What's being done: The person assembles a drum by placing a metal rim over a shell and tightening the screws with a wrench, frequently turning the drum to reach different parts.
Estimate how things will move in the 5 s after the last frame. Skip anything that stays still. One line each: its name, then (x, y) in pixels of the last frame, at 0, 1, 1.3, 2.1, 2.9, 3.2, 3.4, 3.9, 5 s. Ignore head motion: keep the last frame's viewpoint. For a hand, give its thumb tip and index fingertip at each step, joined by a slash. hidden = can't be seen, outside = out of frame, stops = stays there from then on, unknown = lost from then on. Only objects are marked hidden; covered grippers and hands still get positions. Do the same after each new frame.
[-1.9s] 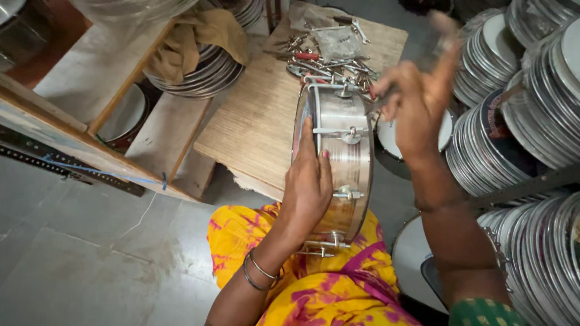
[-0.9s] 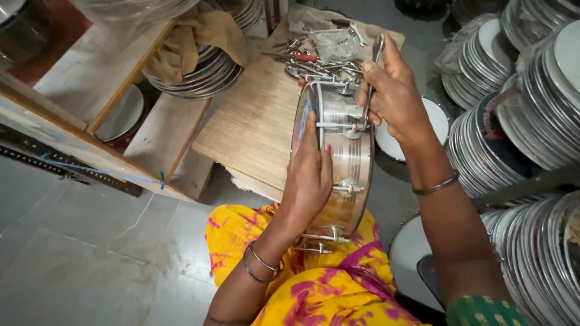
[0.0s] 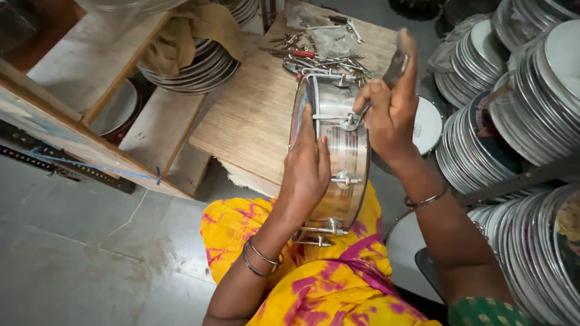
steel drum with tension rods: (333, 154) (329, 154) (329, 154) (339, 154) (329, 151) (319, 151) (305, 154) (304, 157) (311, 171)
steel wrench: (381, 87) (385, 110) (385, 113) (363, 76) (380, 104) (377, 96) (354, 85) (345, 80) (360, 177)
left hand: (324, 138)/(306, 103) (315, 140)/(295, 103) (315, 143)/(294, 108) (327, 140)/(310, 104) (317, 143)/(300, 108) (312, 149)/(292, 114) (301, 151)/(277, 116) (301, 151)/(280, 115) (286, 125)/(258, 98)
right hand: (376, 80)/(410, 43) (380, 109)/(426, 74) (378, 115)/(418, 89) (357, 57)/(358, 24) (377, 110)/(409, 78) (362, 90)/(389, 53) (343, 81)/(366, 35) (338, 61)/(346, 25) (358, 167)/(350, 171)

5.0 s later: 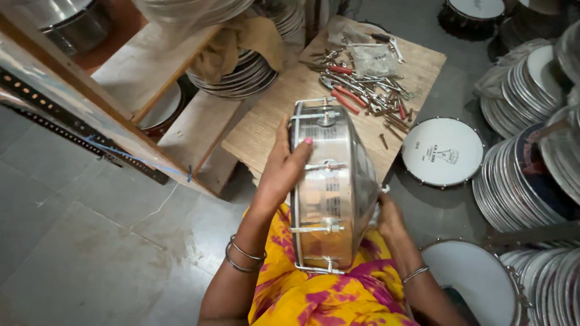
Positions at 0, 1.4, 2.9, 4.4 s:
steel drum with tension rods: (331, 186) (337, 154) stops
steel wrench: (382, 197) hidden (382, 84) (358, 100)
left hand: (309, 140)/(286, 112) (315, 149)/(301, 111) (319, 155)/(298, 121) (316, 157)/(295, 124)
right hand: (380, 187)/(372, 190) (373, 150)/(362, 153) (383, 76)/(384, 65) (355, 65)/(353, 55)

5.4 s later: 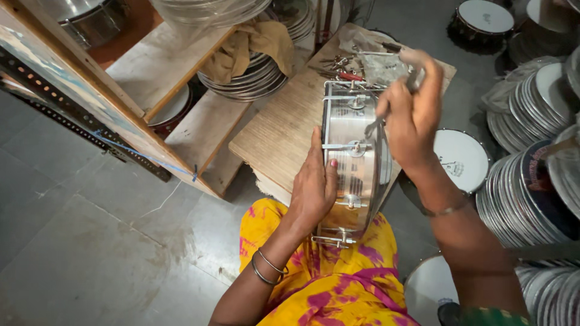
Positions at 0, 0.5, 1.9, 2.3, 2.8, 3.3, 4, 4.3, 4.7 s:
steel drum with tension rods: (352, 163) (352, 161) (352, 162) (354, 160) (359, 169) (362, 165) stops
steel wrench: (393, 101) (369, 103) (383, 134) (396, 94) (398, 140) (412, 123) (416, 127) (404, 115) (423, 131)
left hand: (332, 162)/(313, 128) (334, 161)/(315, 127) (338, 164)/(309, 132) (335, 160)/(315, 128) (350, 163)/(329, 127) (355, 166)/(336, 136) (360, 167)/(342, 136) stops
right hand: (394, 81)/(395, 62) (363, 75)/(352, 67) (377, 125)/(383, 106) (405, 55)/(414, 34) (395, 133)/(409, 112) (421, 105)/(438, 76) (418, 113)/(430, 84) (407, 82)/(407, 59) (423, 121)/(443, 98)

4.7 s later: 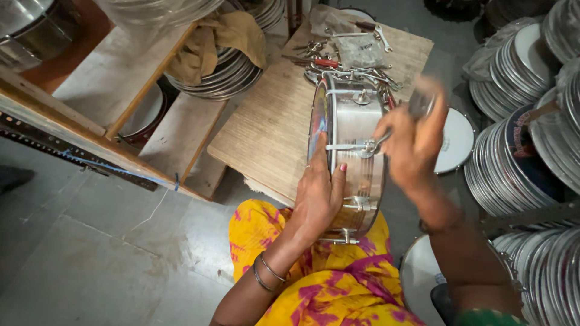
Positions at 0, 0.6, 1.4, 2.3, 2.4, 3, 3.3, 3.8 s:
steel wrench: (401, 122) (415, 116) (405, 145) (397, 130) (390, 133) (427, 118) (399, 147) (388, 102)
right hand: (401, 112)/(419, 86) (413, 104)/(435, 77) (401, 142)/(428, 125) (398, 122)/(415, 93) (393, 125)/(410, 98) (424, 105)/(447, 75) (392, 144)/(413, 128) (387, 82)/(395, 57)

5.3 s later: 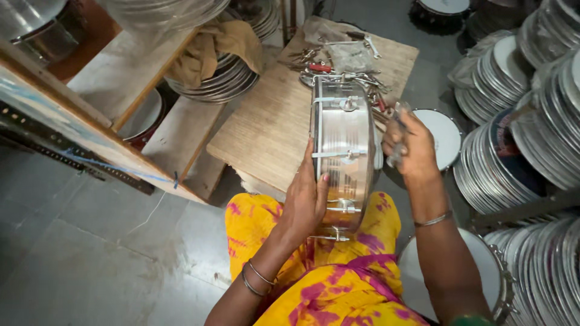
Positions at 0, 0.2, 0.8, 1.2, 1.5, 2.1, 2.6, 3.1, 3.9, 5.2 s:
steel drum with tension rods: (341, 156) (338, 157) (319, 142) (304, 124) (307, 117) (308, 130) (313, 138) (316, 136) hidden (312, 145)
steel wrench: (397, 136) (401, 157) hidden hidden hidden hidden hidden hidden hidden (334, 53)
left hand: (325, 175)/(309, 139) (319, 173)/(300, 139) (302, 158)/(285, 130) (302, 154)/(287, 129) (297, 155)/(284, 132) (291, 154)/(278, 129) (306, 146)/(291, 120) (310, 160)/(298, 130) (299, 179)/(292, 155) (300, 215)/(281, 194)
right hand: (405, 108)/(389, 102) (407, 131)/(396, 132) (253, 236)/(257, 240) outside outside (271, 267)/(270, 271) (275, 122)/(270, 124) (247, 203)/(242, 206) outside (325, 57)/(323, 59)

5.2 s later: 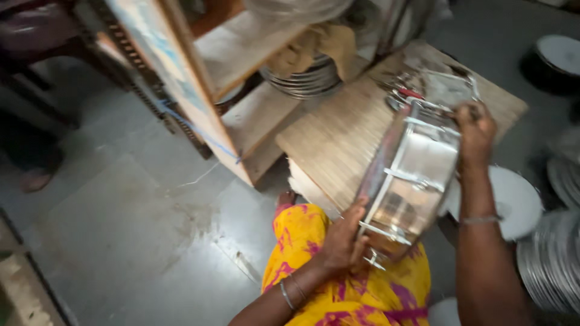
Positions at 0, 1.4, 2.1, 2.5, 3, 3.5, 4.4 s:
steel drum with tension rods: (408, 181) (453, 215) (451, 208) (451, 207) (457, 205) (455, 214) (449, 213)
steel wrench: (473, 110) (575, 244) (530, 251) (558, 255) (528, 254) (531, 235) (523, 263)
left hand: (366, 236)/(362, 209) (469, 190)/(478, 154) (466, 183)/(476, 142) (466, 182)/(475, 143) (467, 189)/(489, 149) (463, 206)/(491, 169) (461, 197)/(481, 163)
right hand: (461, 110)/(457, 111) outside (553, 277)/(568, 262) outside (527, 258)/(532, 255) (566, 205)/(556, 201) (551, 278)/(561, 264)

